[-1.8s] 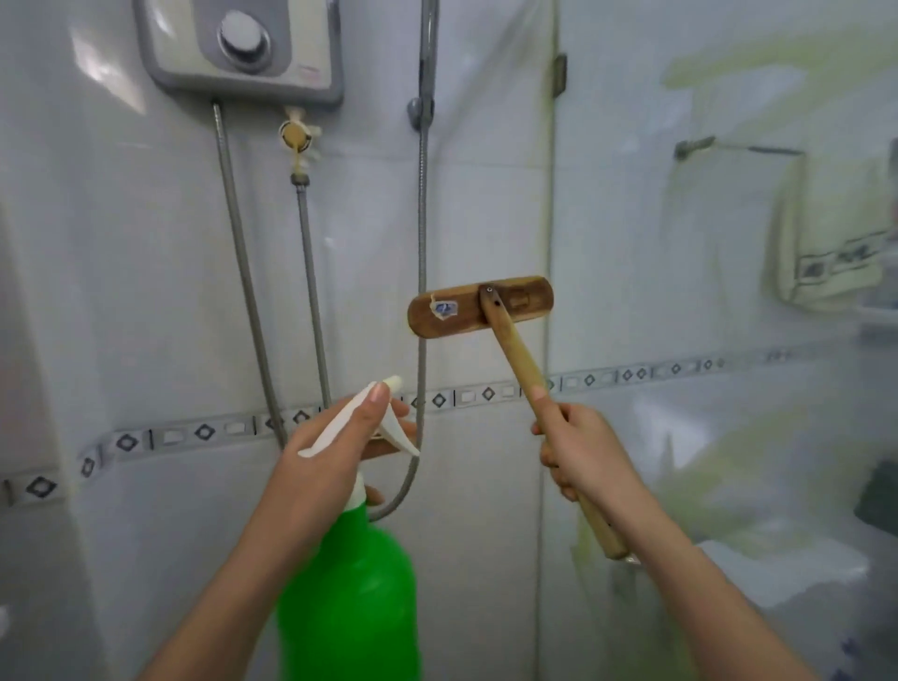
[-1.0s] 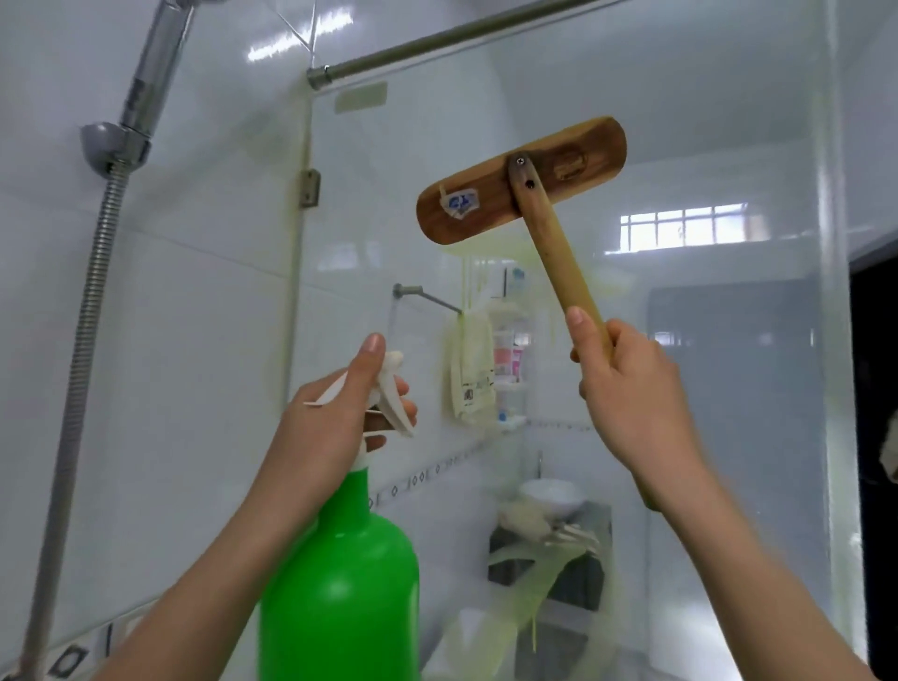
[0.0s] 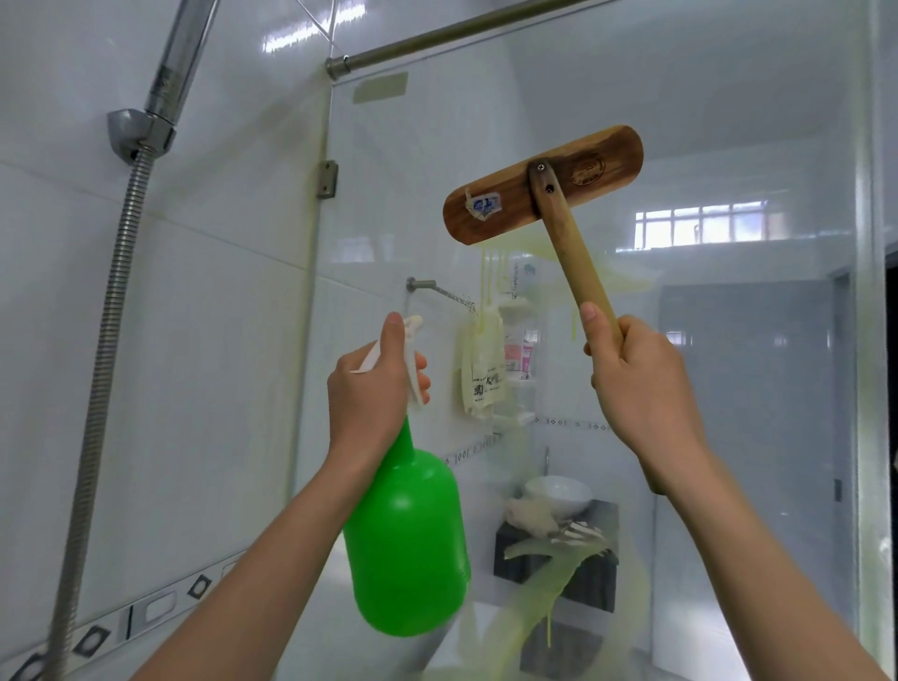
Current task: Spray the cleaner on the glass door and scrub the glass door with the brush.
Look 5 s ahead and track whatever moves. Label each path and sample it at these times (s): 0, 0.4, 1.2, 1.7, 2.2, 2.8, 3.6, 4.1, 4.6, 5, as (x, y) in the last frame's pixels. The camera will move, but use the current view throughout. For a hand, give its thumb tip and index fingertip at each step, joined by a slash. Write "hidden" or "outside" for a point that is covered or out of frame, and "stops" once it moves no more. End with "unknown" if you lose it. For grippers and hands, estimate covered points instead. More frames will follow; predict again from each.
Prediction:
green spray bottle: (403, 491) (410, 483) (404, 448) (402, 512) (388, 677) outside outside (394, 493) (342, 387) (293, 380)
wooden scrub brush: (570, 250) (580, 244) (570, 239) (569, 283) (554, 408) (576, 488) (617, 429) (624, 351) (517, 230) (469, 220)
left hand: (393, 312)/(423, 362) (407, 303)/(432, 357) (390, 281)/(417, 330) (401, 338)/(425, 389) (402, 471)/(424, 521) (429, 667)/outside (452, 532)/(480, 568) (410, 330)/(435, 371) (365, 230)/(378, 259) (303, 212)/(323, 241)
right hand: (590, 300)/(590, 352) (602, 294)/(597, 348) (590, 288)/(586, 341) (592, 331)/(588, 379) (578, 457)/(583, 507) (606, 551)/(619, 608) (646, 488)/(645, 536) (640, 403)/(646, 440) (537, 274)/(525, 199) (491, 276)/(475, 201)

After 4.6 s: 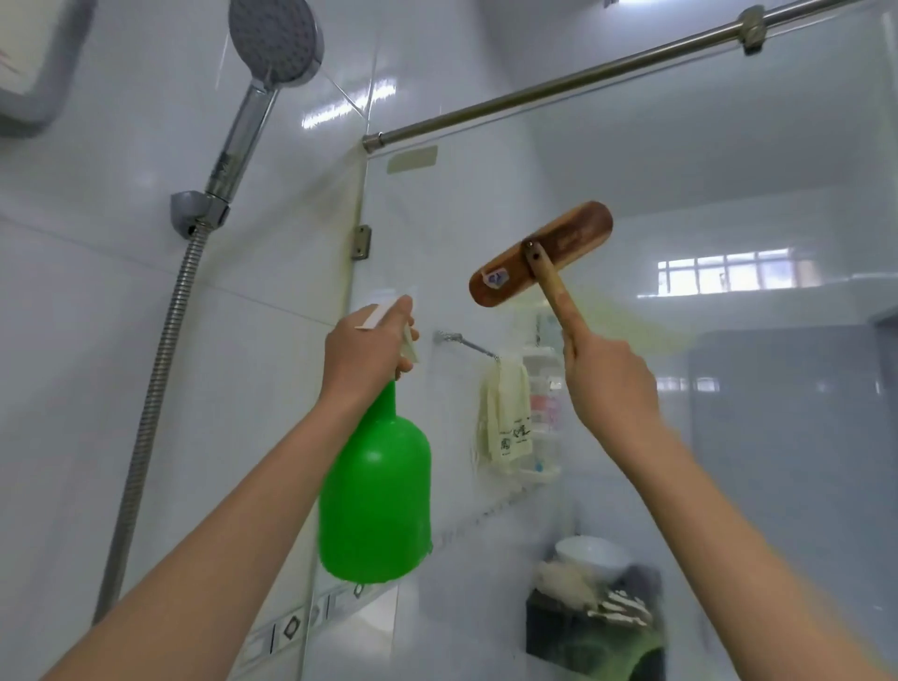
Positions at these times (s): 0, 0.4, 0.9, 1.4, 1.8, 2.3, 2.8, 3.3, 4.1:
green spray bottle: (377, 452) (329, 446) (282, 460) (237, 476) (225, 474) (229, 484) (297, 498) (377, 516) (417, 523)
wooden scrub brush: (554, 292) (503, 282) (485, 312) (462, 414) (419, 360) (419, 376) (520, 346) (620, 283) (675, 330)
left hand: (404, 295)/(415, 322) (345, 279)/(362, 306) (308, 291)/(328, 319) (275, 311)/(297, 329) (254, 313)/(278, 327) (260, 325)/(284, 339) (330, 332)/(353, 349) (408, 335)/(431, 357) (442, 336)/(467, 356)
right hand: (575, 335)/(562, 264) (525, 335)/(509, 264) (499, 361)/(487, 298) (465, 454)/(469, 394) (427, 403)/(426, 346) (429, 405)/(424, 353) (530, 379)/(519, 322) (634, 318)/(619, 259) (684, 385)/(683, 322)

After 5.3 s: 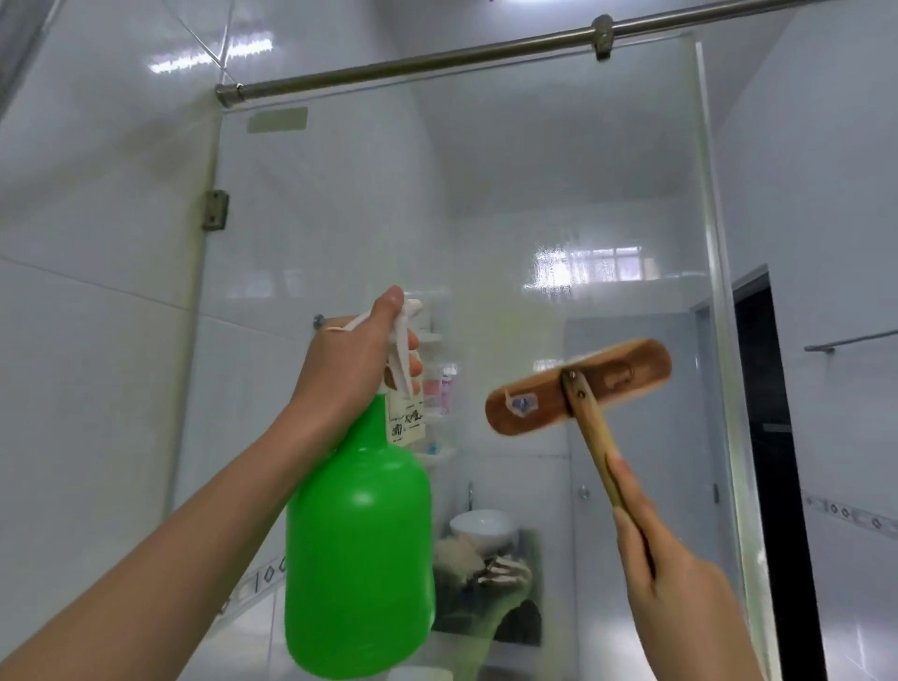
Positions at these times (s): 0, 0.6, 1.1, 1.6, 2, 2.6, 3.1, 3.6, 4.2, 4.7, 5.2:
green spray bottle: (359, 494) (370, 485) (376, 476) (374, 534) (307, 647) outside outside outside outside outside outside
wooden scrub brush: (598, 441) (563, 282) (628, 262) (636, 392) (614, 388) (565, 647) (574, 618) (545, 600) outside outside outside
left hand: (395, 287)/(420, 339) (415, 286)/(430, 316) (399, 277)/(422, 305) (406, 326)/(431, 349) (370, 404)/(394, 429) (337, 539)/(366, 558) (327, 603)/(356, 629) outside outside outside outside
right hand: (604, 505)/(610, 429) (580, 330)/(575, 273) (636, 311)/(638, 249) (638, 468)/(649, 404) (618, 456)/(623, 391) outside/(566, 643) (563, 664)/outside (545, 668)/outside outside outside outside

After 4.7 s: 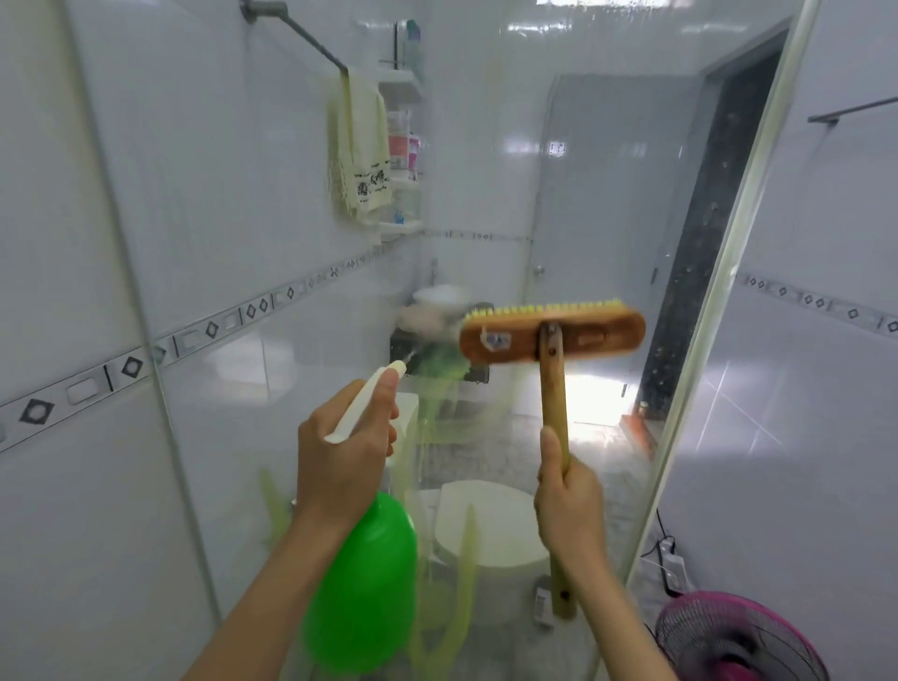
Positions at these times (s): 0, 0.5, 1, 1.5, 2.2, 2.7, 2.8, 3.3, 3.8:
green spray bottle: (368, 531) (331, 544) (307, 545) (235, 487) (175, 440) (127, 495) (96, 510) (56, 563) (45, 631)
wooden scrub brush: (554, 393) (518, 386) (494, 328) (445, 295) (427, 77) (331, 215) (336, 325) (307, 392) (255, 424)
left hand: (389, 370)/(398, 420) (349, 369)/(373, 407) (311, 364)/(345, 390) (232, 294)/(276, 332) (160, 260)/(216, 291) (108, 318)/(168, 347) (73, 339)/(139, 363) (26, 405)/(93, 421) (26, 474)/(81, 473)
right hand: (543, 433)/(539, 487) (511, 425)/(511, 479) (490, 374)/(487, 427) (432, 335)/(428, 387) (419, 115)/(420, 193) (324, 253)/(334, 309) (325, 362)/(334, 409) (292, 427)/(299, 470) (244, 460)/(260, 503)

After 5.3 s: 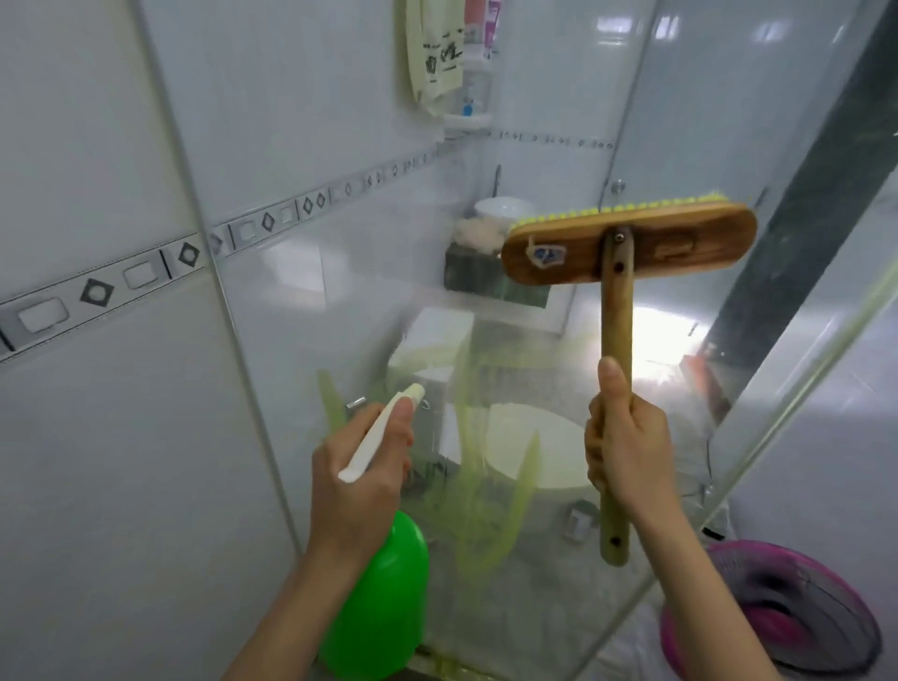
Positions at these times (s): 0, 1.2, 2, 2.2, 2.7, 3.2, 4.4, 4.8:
green spray bottle: (383, 550) (505, 657) (292, 623) (314, 641) (396, 680) outside (329, 570) (378, 559)
wooden scrub brush: (617, 309) (790, 298) (637, 328) (638, 330) (641, 334) (638, 337) (534, 482) (650, 460)
left hand: (406, 396)/(410, 449) (485, 465)/(513, 497) (284, 496)/(301, 523) (330, 507)/(342, 525) (427, 534)/(427, 575) (412, 539)/(423, 566) (322, 440)/(350, 452) (373, 432)/(398, 439)
right hand: (604, 360)/(604, 426) (774, 350)/(763, 423) (625, 374)/(611, 440) (626, 373)/(610, 438) (630, 376)/(617, 445) (626, 379)/(614, 446) (521, 513)/(522, 567) (638, 484)/(625, 543)

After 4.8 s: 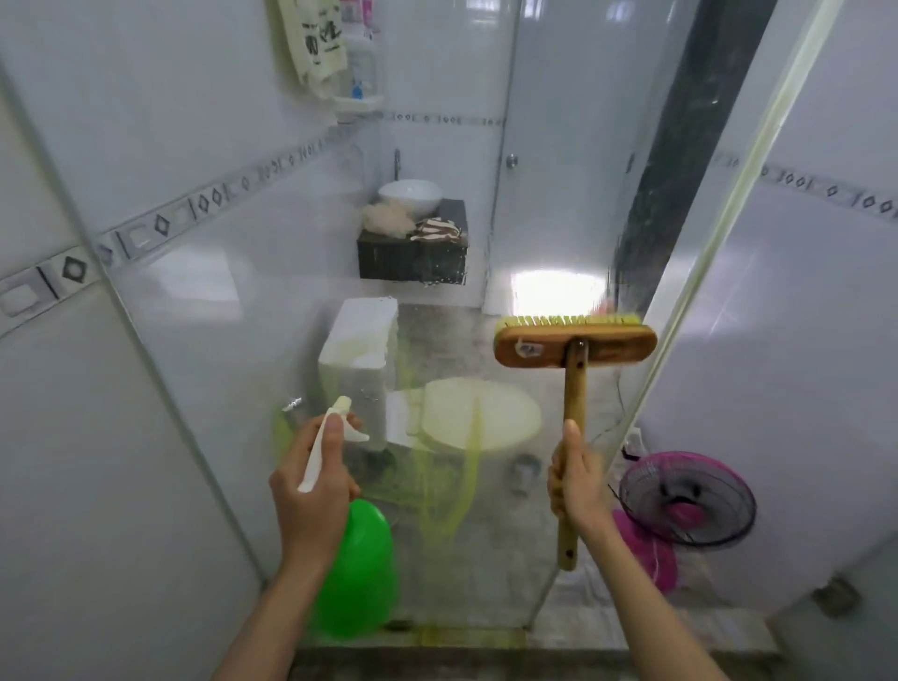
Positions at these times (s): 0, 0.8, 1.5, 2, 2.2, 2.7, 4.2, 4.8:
green spray bottle: (356, 534) (369, 544) (367, 568) (352, 588) (338, 580) (261, 588) (196, 593) (185, 588)
wooden scrub brush: (575, 395) (571, 292) (532, 419) (482, 456) (471, 464) (431, 480) (303, 437) (306, 497)
left hand: (329, 418)/(355, 421) (342, 427)/(367, 429) (363, 469)/(375, 475) (352, 519)/(363, 513) (327, 514)/(342, 512) (254, 517)/(272, 508) (162, 526)/(186, 512) (151, 522)/(175, 513)
right hand: (569, 415)/(566, 468) (561, 332)/(561, 387) (521, 446)/(515, 461) (480, 467)/(481, 475) (468, 483)/(471, 488) (430, 501)/(437, 507) (317, 442)/(289, 430) (322, 498)/(294, 496)

